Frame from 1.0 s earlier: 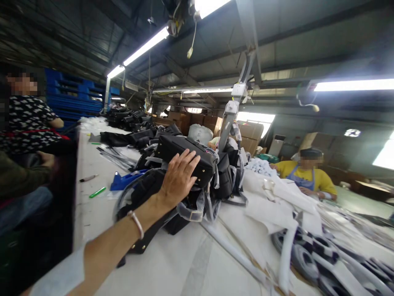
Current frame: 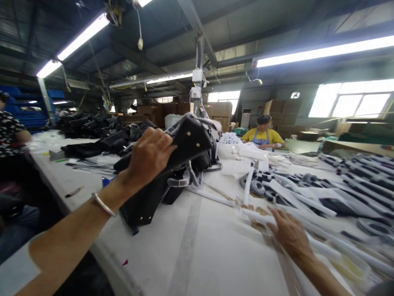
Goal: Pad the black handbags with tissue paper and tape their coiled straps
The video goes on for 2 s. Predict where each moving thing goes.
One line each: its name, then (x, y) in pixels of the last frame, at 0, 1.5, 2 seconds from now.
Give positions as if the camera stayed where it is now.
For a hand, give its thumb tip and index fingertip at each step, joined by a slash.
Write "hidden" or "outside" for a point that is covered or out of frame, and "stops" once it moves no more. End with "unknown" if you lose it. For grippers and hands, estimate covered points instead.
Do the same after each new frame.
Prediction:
black handbag with gold clasp: (182, 146) (233, 243) (238, 286)
long white foam tube: (292, 233) (295, 292) (295, 292)
left hand: (175, 144)/(169, 148) (203, 240)/(206, 238) outside
right hand: (269, 220)/(266, 209) outside/(263, 275) outside

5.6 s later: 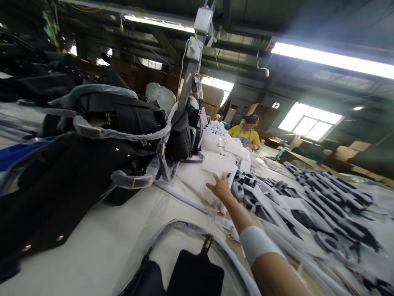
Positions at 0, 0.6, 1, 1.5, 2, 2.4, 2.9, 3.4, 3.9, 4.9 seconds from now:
black handbag with gold clasp: (182, 284) outside outside outside outside outside outside outside outside outside
white tissue paper sheet: (206, 175) (249, 204) hidden hidden hidden hidden hidden hidden hidden hidden
left hand: (184, 280)/(192, 272) outside unknown
right hand: (208, 185)/(214, 176) (274, 207)/(271, 170) outside outside outside outside outside outside outside outside

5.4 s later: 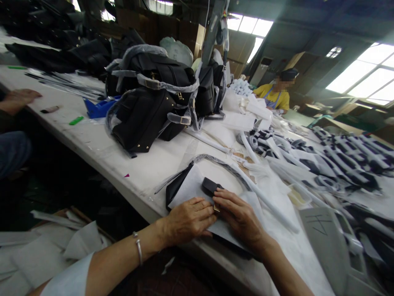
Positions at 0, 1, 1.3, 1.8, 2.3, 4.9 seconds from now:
black handbag with gold clasp: (212, 207) (212, 209) (212, 208) (209, 210) (207, 206) (209, 189)
white tissue paper sheet: (211, 206) (211, 207) (210, 207) (209, 208) (208, 204) (211, 190)
left hand: (214, 238)/(217, 218) (212, 231)/(214, 222) (212, 233)/(215, 223) (210, 232)/(216, 221) (208, 221)/(220, 215) unknown
right hand: (221, 209)/(213, 201) (212, 214)/(208, 203) (213, 213)/(208, 205) (216, 208)/(210, 213) (218, 207)/(214, 209) (290, 158)/(288, 160)

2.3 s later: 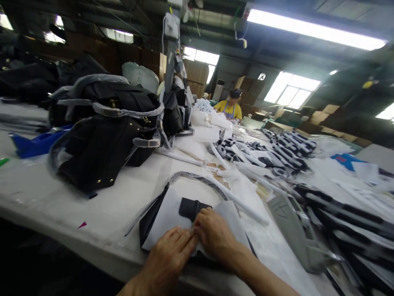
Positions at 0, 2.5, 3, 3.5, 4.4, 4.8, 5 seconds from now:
black handbag with gold clasp: (191, 229) (191, 209) (191, 209) (197, 229) (198, 224) (196, 224) (195, 225)
white tissue paper sheet: (191, 226) (193, 209) (193, 209) (198, 233) (196, 222) stops
white rectangular foam pad: (243, 155) (242, 151) (241, 151) (234, 163) (189, 227) (196, 224) (201, 226)
right hand: (199, 227)/(197, 230) (252, 160)/(251, 162) (250, 162)/(246, 161) (234, 175)/(228, 170) (218, 248)/(195, 235) (214, 243)/(194, 232) (214, 245)/(193, 235)

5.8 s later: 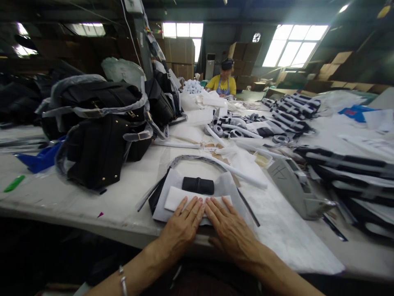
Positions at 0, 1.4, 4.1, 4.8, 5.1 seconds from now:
black handbag with gold clasp: (197, 200) (190, 194) hidden hidden (189, 190)
white tissue paper sheet: (197, 197) (190, 191) hidden hidden (174, 178)
white rectangular foam pad: (198, 204) (188, 193) hidden hidden (173, 175)
long white foam tube: (243, 174) (243, 174) hidden (278, 139) (278, 139)
long translucent tissue strip: (280, 224) (280, 224) (280, 224) (280, 224) (252, 189)
left hand: (199, 223)/(206, 206) (190, 204)/(202, 193) unknown
right hand: (208, 234)/(203, 206) (211, 205)/(203, 190) unknown

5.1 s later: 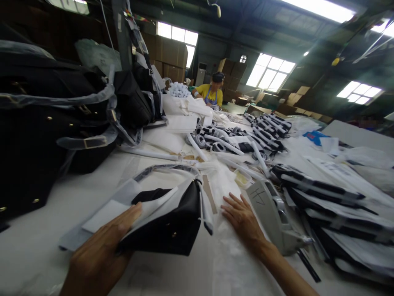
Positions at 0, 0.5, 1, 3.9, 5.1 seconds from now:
black handbag with gold clasp: (154, 220) (146, 209) (141, 207) (161, 226) (155, 225)
white tissue paper sheet: (126, 214) (113, 199) (110, 196) (161, 224) (155, 224)
white rectangular foam pad: (123, 212) (100, 212) (95, 210) (162, 227) (157, 228)
long translucent tissue strip: (231, 226) (203, 237) (180, 239) (173, 279) (183, 180)
left hand: (134, 233)/(143, 212) (122, 226)/(123, 204) (118, 225)/(116, 205) (160, 247)/(174, 228) (161, 247)/(170, 226)
right hand: (223, 212)/(219, 208) (205, 220)/(200, 221) (166, 231)/(164, 209) unknown

